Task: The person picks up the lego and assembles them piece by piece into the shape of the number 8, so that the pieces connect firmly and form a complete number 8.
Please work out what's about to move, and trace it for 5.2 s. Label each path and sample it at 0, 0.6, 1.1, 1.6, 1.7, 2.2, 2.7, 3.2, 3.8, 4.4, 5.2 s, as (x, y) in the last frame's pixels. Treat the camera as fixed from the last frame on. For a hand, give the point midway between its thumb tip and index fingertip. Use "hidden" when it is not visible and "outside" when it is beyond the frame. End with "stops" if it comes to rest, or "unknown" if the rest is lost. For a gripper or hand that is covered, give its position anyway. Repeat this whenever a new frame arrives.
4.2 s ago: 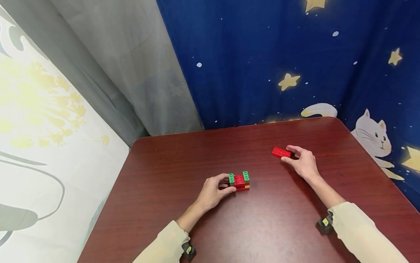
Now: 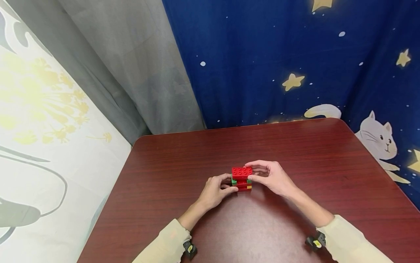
left hand: (235, 184) (234, 184) (234, 184) (234, 184) (234, 184) (232, 174) stops

